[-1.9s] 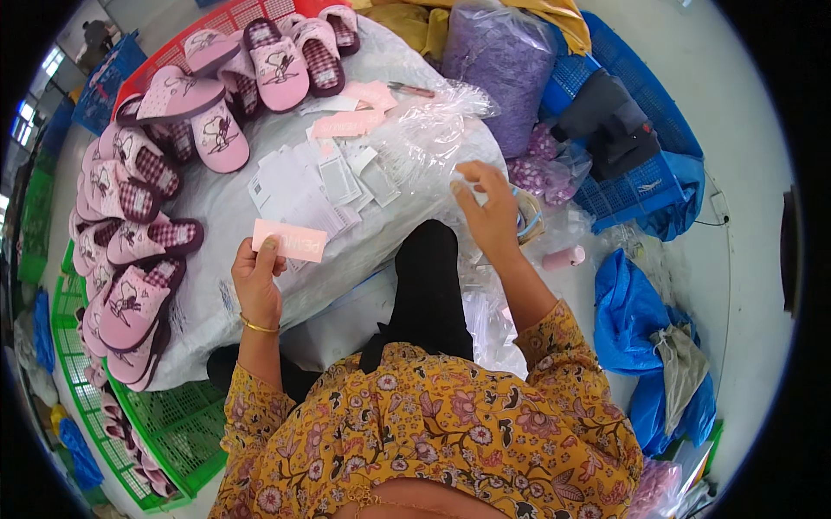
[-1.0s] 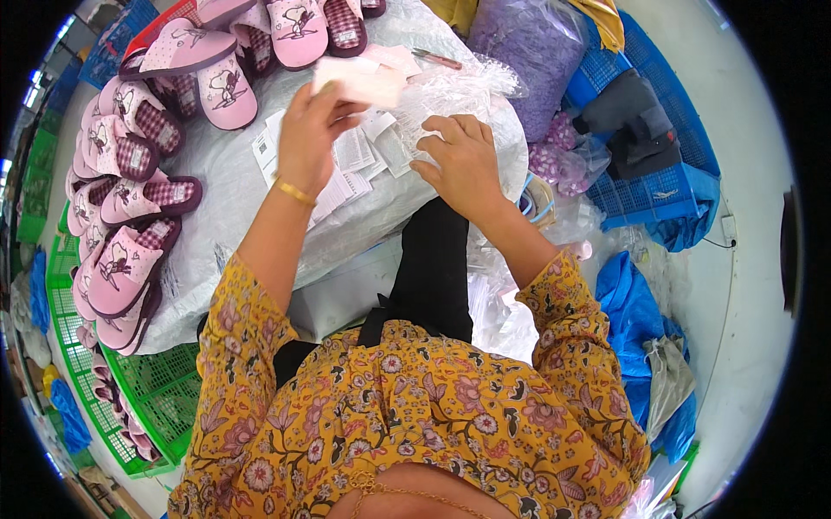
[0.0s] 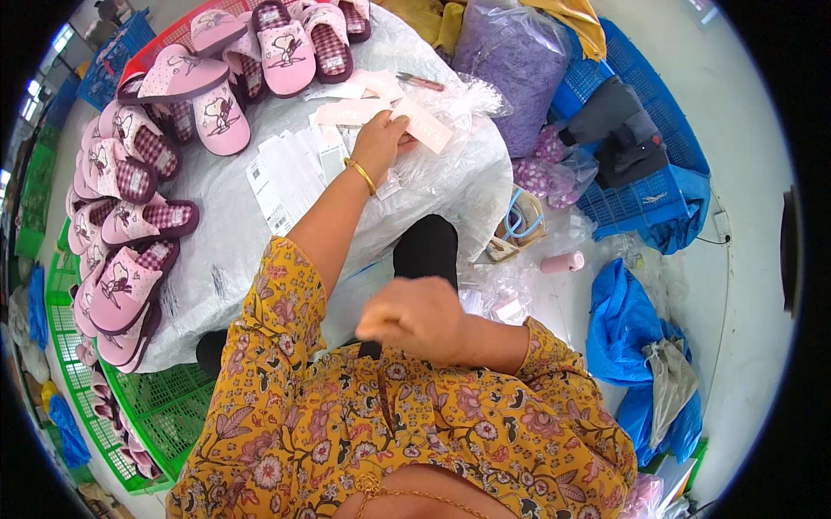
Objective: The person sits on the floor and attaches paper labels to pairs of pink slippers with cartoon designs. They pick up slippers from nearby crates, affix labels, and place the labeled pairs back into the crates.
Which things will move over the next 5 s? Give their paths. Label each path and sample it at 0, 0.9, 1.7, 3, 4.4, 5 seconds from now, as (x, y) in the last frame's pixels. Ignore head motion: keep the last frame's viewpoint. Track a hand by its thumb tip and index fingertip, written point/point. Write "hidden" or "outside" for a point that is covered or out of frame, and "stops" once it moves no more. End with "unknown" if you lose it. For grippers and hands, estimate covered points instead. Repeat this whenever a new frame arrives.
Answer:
pink paper label: (422, 125) (398, 197) (378, 263) (368, 292) hidden hidden
long white barcode label: hidden hidden hidden hidden (308, 282) (326, 301)
thin tag string: hidden (421, 280) (438, 326) (377, 310) hidden hidden
left hand: (406, 117)/(412, 119) (385, 211)/(385, 207) (368, 246)/(380, 247) (337, 257)/(323, 240) (309, 292)/(309, 290) (327, 291)/(318, 281)
right hand: (365, 322)/(369, 309) (401, 206)/(406, 186) (385, 254)/(390, 244) (364, 259)/(367, 252) (321, 280)/(318, 274) (341, 287)/(341, 278)

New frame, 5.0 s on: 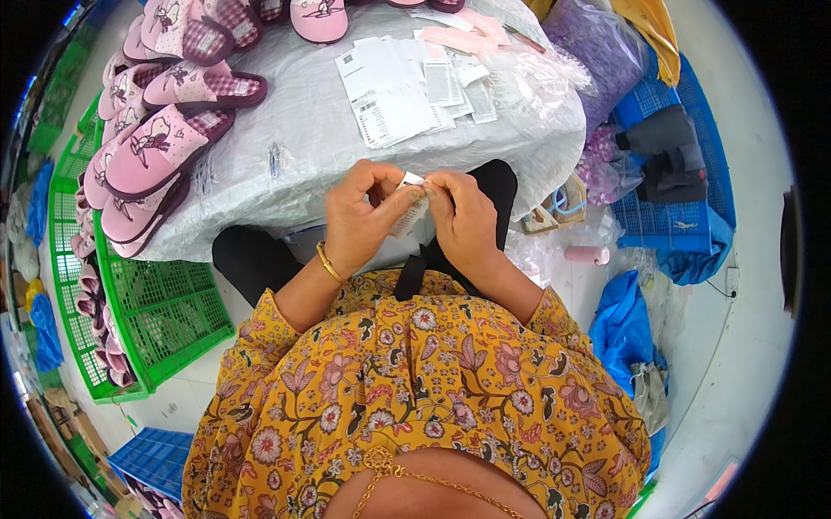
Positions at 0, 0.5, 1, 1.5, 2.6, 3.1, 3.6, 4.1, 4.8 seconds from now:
pink paper label: hidden (430, 213) (429, 230) hidden hidden hidden (459, 184) (425, 196) (436, 192)
long white barcode label: (408, 201) (397, 198) (403, 200) (406, 214) (465, 181) (463, 173) (470, 164) (463, 151) (465, 159)
small grey printed label: (439, 82) (439, 82) (439, 82) (439, 82) (431, 81) (436, 69) (462, 75) (461, 101) (465, 111)
left hand: (411, 192)/(402, 179) (396, 172)/(396, 170) (403, 179)/(402, 177) (407, 195)/(409, 199) (423, 77)/(415, 63) (418, 48)/(409, 46) (441, 85)/(439, 80) (439, 102)/(443, 95) (444, 114)/(447, 107)
right hand: (430, 190)/(433, 180) (438, 182)/(441, 168) (424, 191)/(427, 176) (421, 205)/(425, 200) (467, 180)/(466, 174) (465, 174)/(467, 167) (462, 104)/(471, 81) (458, 113)/(462, 97) (465, 122)/(463, 108)

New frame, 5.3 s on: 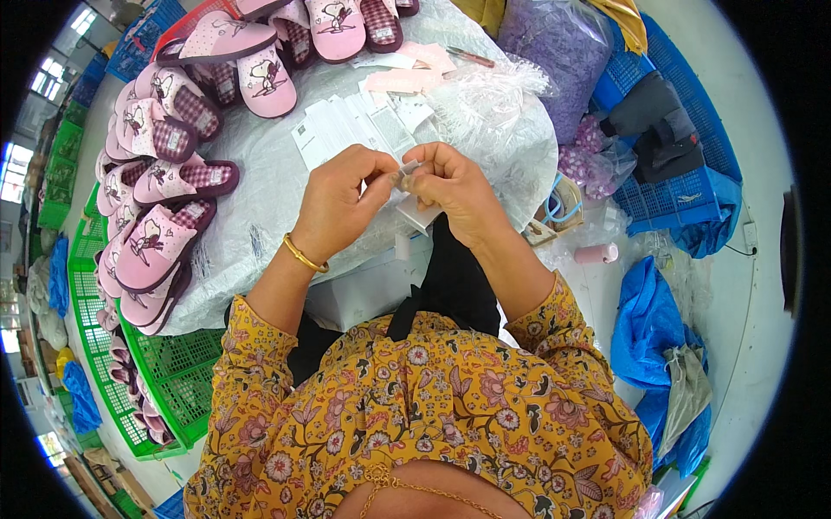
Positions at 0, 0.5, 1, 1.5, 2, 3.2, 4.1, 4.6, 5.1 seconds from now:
long white barcode label: (418, 213) (419, 241) (438, 235) (436, 233) (432, 233) (426, 226) (416, 234) (409, 254) (416, 247)
small grey printed label: (406, 173) (400, 212) (410, 220) hidden hidden (409, 250) (392, 250) (384, 249) (387, 245)
white card tag: hidden hidden hidden (390, 67) (377, 97) (348, 114) (349, 196) (378, 233) (406, 268)
left hand: (389, 177)/(391, 171) (396, 198)/(391, 199) (375, 108)/(370, 94) (362, 69)/(358, 71) (353, 110)/(349, 108) (341, 115)/(341, 120) (375, 188)/(377, 186) (378, 207)/(374, 204) (375, 158)/(371, 151)
right hand: (411, 180)/(407, 163) (413, 226)/(415, 210) (422, 213)/(422, 209) (436, 217)/(435, 213) (435, 224)/(433, 220) (410, 201)/(411, 181) (405, 187)/(407, 182) (404, 231)/(406, 209) (402, 218)/(402, 216)

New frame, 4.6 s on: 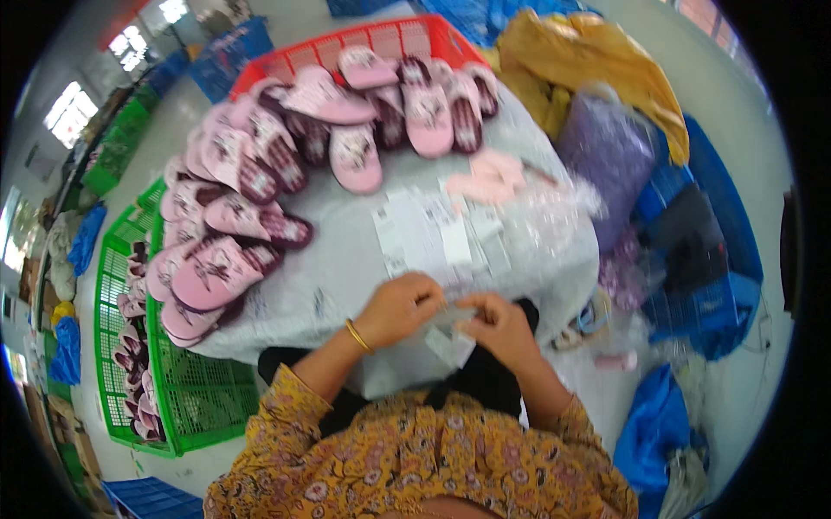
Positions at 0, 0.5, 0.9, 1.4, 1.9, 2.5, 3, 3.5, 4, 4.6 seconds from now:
long white barcode label: (457, 348) (465, 343) (467, 338) (468, 337) (453, 341) (448, 355) (447, 347) (449, 348) (445, 355) (421, 349)
white card tag: (434, 325) (452, 360) (454, 356) (454, 356) (442, 368) (429, 379) (425, 377) (426, 375) (427, 377) (393, 368)
thin tag string: hidden (454, 309) (469, 313) (470, 310) hidden hidden hidden hidden hidden (396, 281)
pink cartoon slipper: (238, 165) (238, 165) (238, 165) (238, 165) (238, 165) (238, 165) (238, 165) (223, 162) (308, 260) (343, 287)
pink cartoon slipper: (271, 145) (271, 145) (271, 145) (271, 145) (271, 145) (271, 145) (271, 145) (261, 144) (360, 248) (393, 273)
left hand: (439, 304)/(436, 300) (444, 259)/(441, 252) (404, 211)/(403, 205) (411, 220)/(411, 214) (394, 273)/(395, 265) (236, 250)/(229, 234) (258, 159)/(272, 147) (238, 143)/(239, 143) (323, 245)/(325, 238) (335, 270)/(346, 255)
right hand: (457, 328)/(461, 308) (458, 316)/(457, 314) (471, 319)/(471, 316) (473, 316)/(471, 314) (464, 323)/(465, 318) (438, 321)/(441, 318) (449, 318)/(451, 315) (450, 316)/(451, 316) (440, 332)/(441, 329) (397, 285)/(398, 283)

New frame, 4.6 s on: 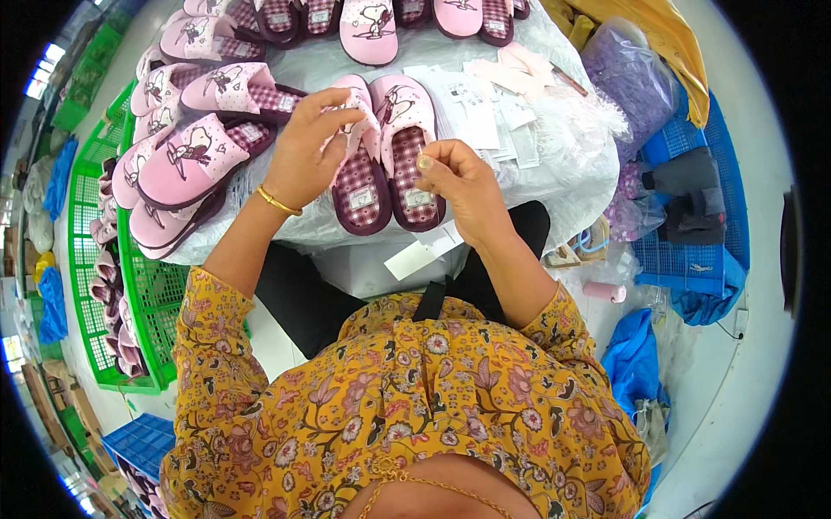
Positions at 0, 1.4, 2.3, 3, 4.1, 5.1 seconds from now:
pink cartoon slipper: (357, 158) (354, 154) (336, 169) stops
left hand: (346, 139)/(364, 120) (337, 169)/(330, 145) (350, 137)/(378, 125) (386, 153)/(399, 144) (380, 158)/(390, 151) (375, 145)/(383, 136)
right hand: (425, 160)/(423, 159) (404, 178)/(411, 171) (416, 160)/(420, 158) (415, 166)/(420, 161) (407, 177)/(409, 158) (400, 166)/(407, 152)

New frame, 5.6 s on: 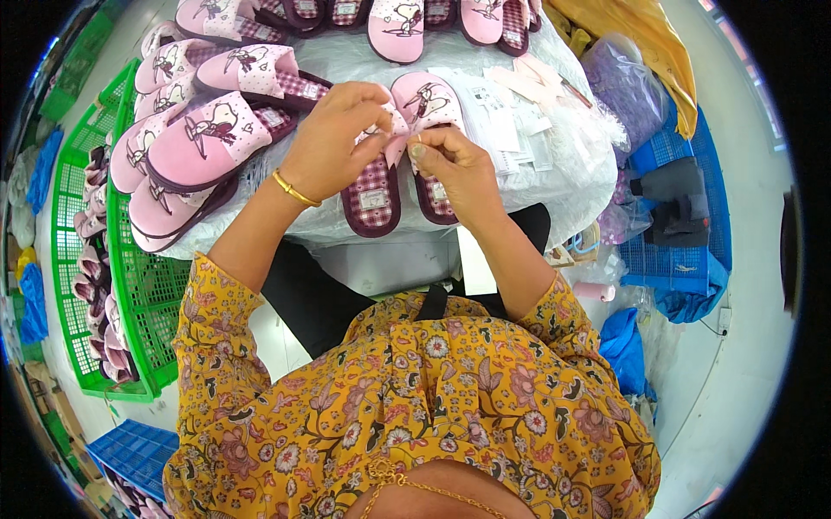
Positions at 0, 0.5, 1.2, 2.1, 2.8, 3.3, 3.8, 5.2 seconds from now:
left hand: (379, 139)/(384, 126) (370, 155)/(385, 138) (370, 147)/(385, 137) (371, 148)/(386, 138) (375, 154)/(383, 146) (374, 153)/(379, 146) (372, 152)/(379, 143) (376, 148)/(376, 139)
right hand: (415, 149)/(412, 144) (390, 168)/(399, 140) (394, 161)/(399, 156) (402, 160)/(404, 141) (393, 159)/(398, 143) stops

